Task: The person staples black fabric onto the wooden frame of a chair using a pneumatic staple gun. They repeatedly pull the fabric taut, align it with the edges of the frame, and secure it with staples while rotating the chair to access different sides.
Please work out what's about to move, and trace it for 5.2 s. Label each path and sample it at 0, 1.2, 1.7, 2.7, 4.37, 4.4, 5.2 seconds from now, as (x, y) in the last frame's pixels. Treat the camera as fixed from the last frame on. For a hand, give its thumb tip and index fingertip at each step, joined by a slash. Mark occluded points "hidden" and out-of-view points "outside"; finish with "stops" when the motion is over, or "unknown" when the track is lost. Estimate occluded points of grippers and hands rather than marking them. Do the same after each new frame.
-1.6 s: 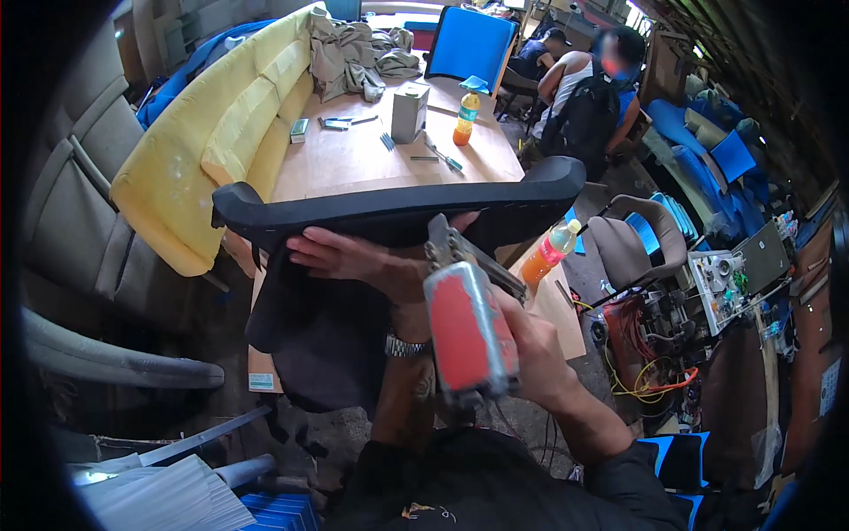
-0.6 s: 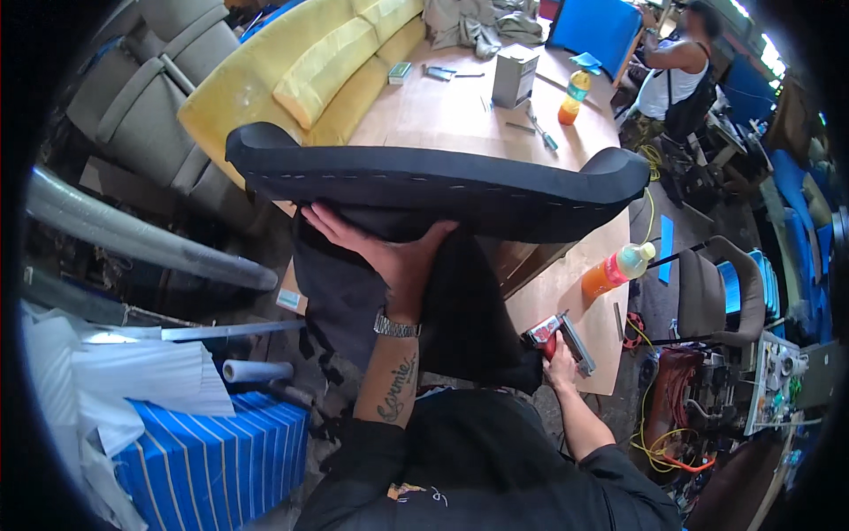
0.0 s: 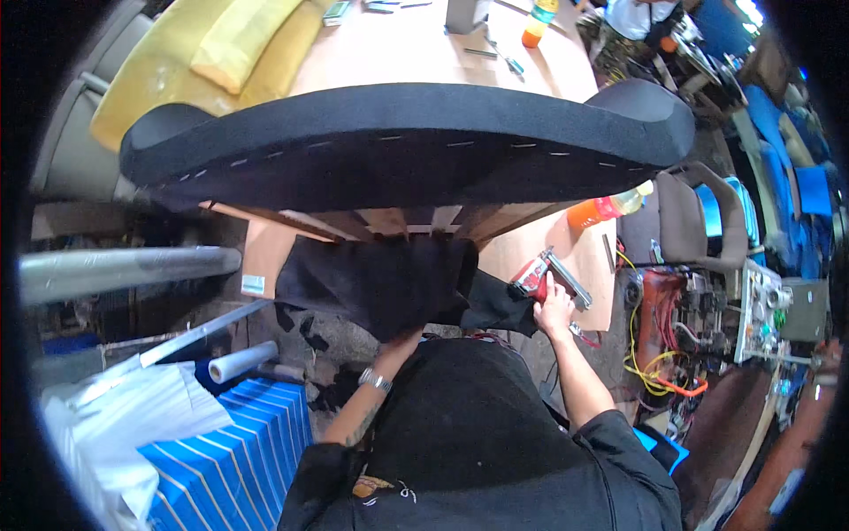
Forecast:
red and silver pneumatic staple gun: (547, 277) (653, 348) (648, 386) (655, 338) (667, 244) (667, 243) (687, 243)
black fabric sheet: (391, 283) (398, 303) stops
left hand: (421, 318)/(409, 304) (594, 355)/(565, 351) (592, 263)/(598, 257) (652, 319)/(644, 300) (654, 243)/(650, 261) (654, 244)/(650, 261) (670, 240)/(663, 262)
right hand: (537, 307)/(551, 272) (656, 350)/(643, 354) (659, 396)/(644, 380) (666, 353)/(661, 325) (621, 316)/(611, 322) (621, 317)/(612, 324) (657, 364)/(648, 369)

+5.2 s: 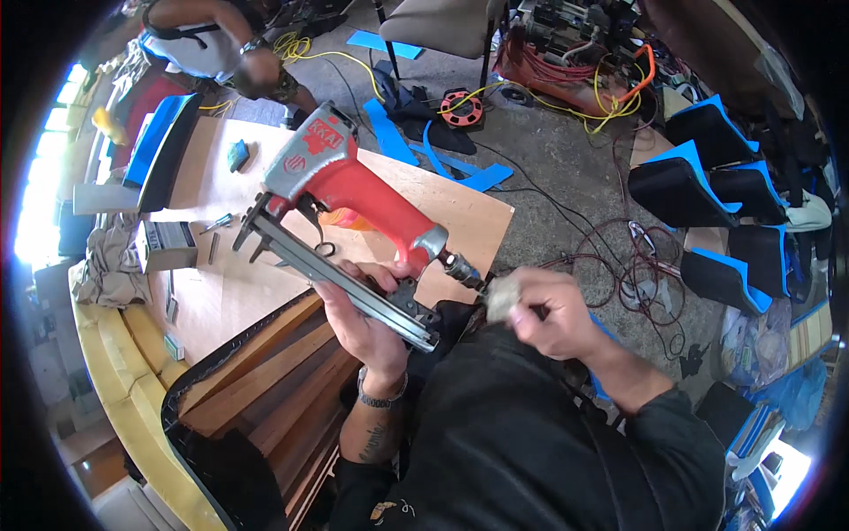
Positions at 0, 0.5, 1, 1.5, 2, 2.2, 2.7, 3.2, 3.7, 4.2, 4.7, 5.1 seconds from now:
red and silver pneumatic staple gun: (340, 212) (348, 203) (346, 203) (335, 204) (343, 207) (339, 212) (356, 220) (495, 231) (459, 220) (444, 299) stops
black fabric sheet: (437, 355) (437, 355) (437, 355) (437, 355) (437, 355) (437, 355) (437, 355) (437, 355) (437, 355) (410, 352) (411, 340) (446, 333)
left hand: (316, 288)/(360, 270) (330, 280)/(373, 259) (310, 271)/(355, 253) (315, 280)/(359, 257) (322, 271)/(360, 252) (345, 254)/(367, 241) (393, 250)/(394, 241) (516, 284)/(508, 255) (419, 463)/(410, 468) (432, 423)/(405, 426) (409, 435)/(395, 435) (369, 530)/(366, 523)
right hand: (508, 313)/(512, 319) (446, 344)/(439, 341) (461, 333)/(466, 331) (456, 313)/(461, 308) (448, 324)/(452, 313) (428, 325)/(448, 311) (429, 313)/(444, 271) (525, 236)/(521, 215) (474, 221)/(473, 200) (427, 370)/(398, 383) (377, 429)/(361, 426) (383, 512)/(351, 505)

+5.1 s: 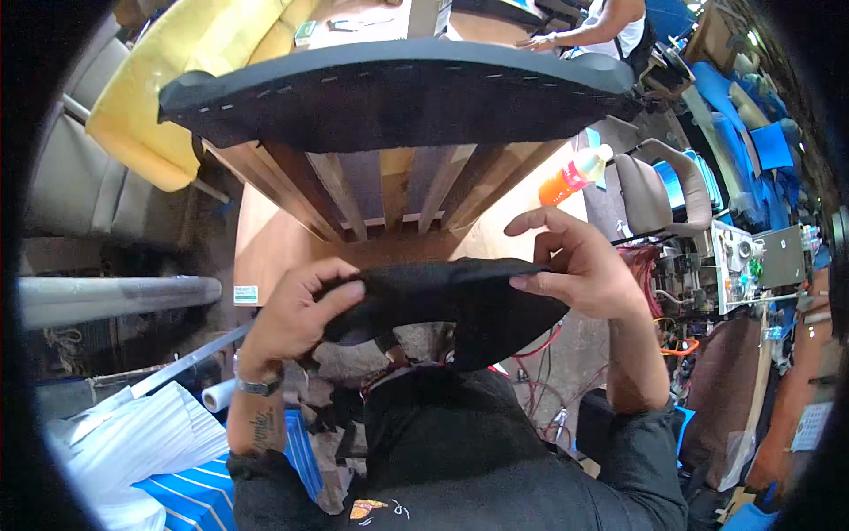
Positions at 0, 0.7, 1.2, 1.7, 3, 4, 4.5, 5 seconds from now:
black fabric sheet: (444, 303) (334, 306) (303, 281) (370, 256) (393, 225) (361, 244) (357, 245) (366, 245)
left hand: (359, 297)/(364, 288) (375, 318)/(357, 315) (259, 222)/(243, 221) (265, 233)/(257, 170) (306, 119)/(284, 114) (430, 100)/(341, 75) (473, 83)/(341, 77) (479, 68)/(342, 74)
right hand: (516, 285)/(510, 242) (411, 406)/(454, 360) (367, 279)/(364, 269) (452, 206)/(452, 179) (466, 101)/(483, 87) (448, 81)/(470, 81) (563, 260)/(576, 237) (557, 298)/(570, 264)

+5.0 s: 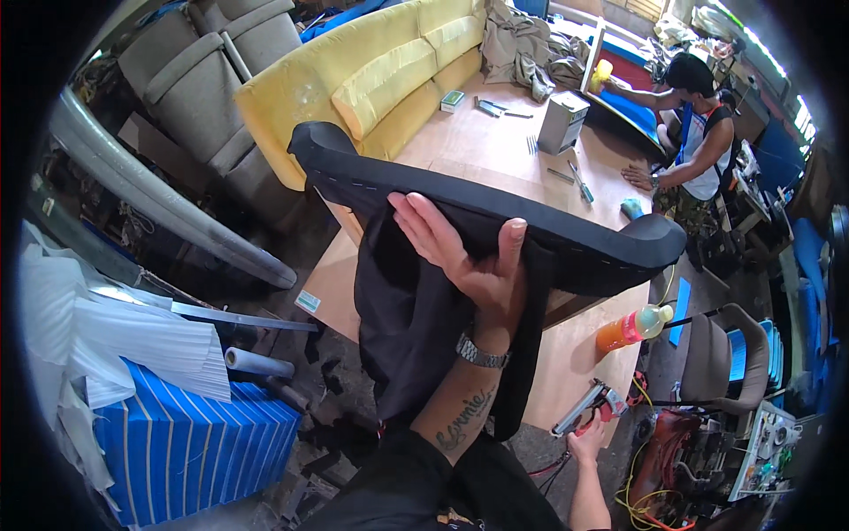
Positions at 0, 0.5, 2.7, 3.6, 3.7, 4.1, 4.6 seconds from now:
red and silver pneumatic staple gun: (594, 406) (593, 404) (536, 381) (537, 393) (525, 392) (431, 423) (428, 451)
wooden chair frame with black upholstery: (478, 228) (478, 228) (478, 228) (478, 228) (478, 228) (452, 204) (421, 235)
black fabric sheet: (418, 319) (419, 322) (417, 249) (378, 233) (353, 206) (328, 196) (296, 250)
left hand: (519, 217)/(411, 193) (534, 214)/(410, 194) (558, 202)/(459, 164) (296, 194)/(295, 183) (292, 177)/(296, 160) (347, 151)/(364, 96) (281, 231)/(301, 183)
right hand: (571, 433)/(598, 407) (581, 421)/(608, 418) (533, 417)/(565, 400) (529, 424)/(538, 419) (513, 420)/(523, 418) (412, 443)/(418, 451) (410, 459)/(417, 464)

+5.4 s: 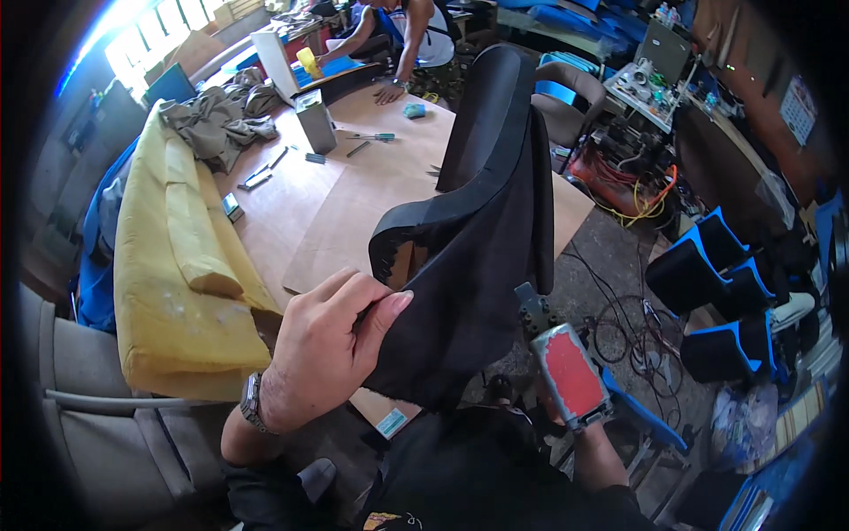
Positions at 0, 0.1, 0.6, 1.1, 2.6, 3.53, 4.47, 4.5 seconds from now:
red and silver pneumatic staple gun: (564, 369) (558, 379) (471, 391) (434, 371) (574, 180) (557, 253) (616, 314) (629, 301)
wooden chair frame with black upholstery: (478, 186) (478, 186) (478, 186) (478, 186) (447, 165) (462, 188) (480, 196) (479, 194)
black fabric sheet: (458, 299) (443, 301) (395, 305) (381, 304) (453, 279) (449, 294) (459, 288) (457, 284)
left hand: (400, 298)/(377, 302) (392, 274)/(371, 275) (371, 241)/(358, 233) (370, 242)/(359, 235) (359, 268)/(349, 212) (400, 258)/(386, 201) (394, 252)/(384, 205) (391, 253)/(377, 208)
right hand: (553, 381)/(551, 366) (548, 390)/(545, 372) (469, 392)/(486, 342) (447, 390)/(475, 323) (560, 212)/(551, 199) (536, 299)/(529, 267) (580, 337)/(582, 339) (593, 329)/(596, 332)

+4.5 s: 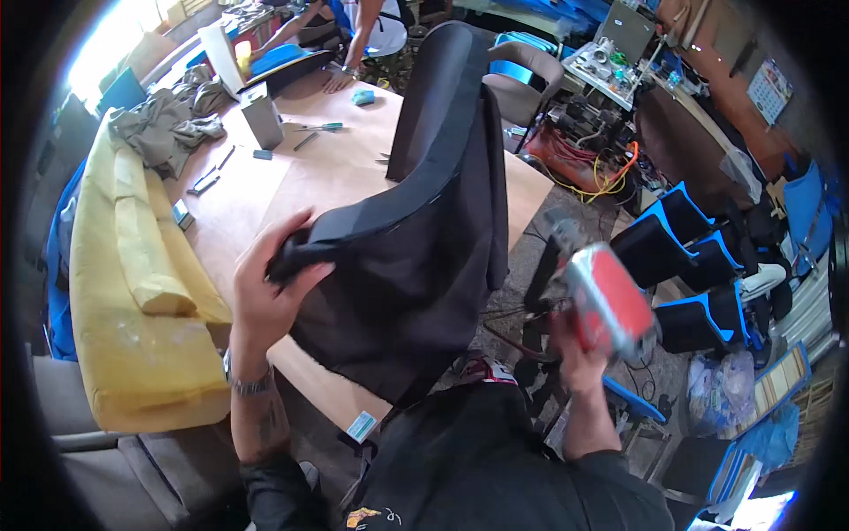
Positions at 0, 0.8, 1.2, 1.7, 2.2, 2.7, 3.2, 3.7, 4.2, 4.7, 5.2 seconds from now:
red and silver pneumatic staple gun: (597, 292) (516, 183) stops
wooden chair frame with black upholstery: (424, 186) (402, 143) (377, 199) (365, 225) (376, 229) (366, 244) stops
black fabric sheet: (405, 292) (499, 164) (443, 277) (516, 175) (489, 228) (515, 100) (498, 109) (469, 138) (520, 114) (552, 103) (562, 108)
left hand: (328, 264)/(309, 214) (447, 130)/(404, 138) (378, 229)/(334, 248) (400, 280)/(329, 290) (474, 173)/(482, 145) (516, 121)/(499, 76) (477, 74)/(465, 67) (472, 74)/(468, 63) (517, 98)/(517, 84) (562, 111)/(518, 98) (562, 100)/(550, 108)
right hand: (559, 323)/(562, 326) (496, 206)/(493, 185) (518, 245)/(490, 247) (536, 103)/(542, 88) (488, 196)/(462, 192) (472, 66)/(456, 50) (467, 74)/(423, 67) (392, 130)/(375, 127) (520, 80)/(495, 76) (591, 103)/(557, 86) (590, 124)/(577, 99)

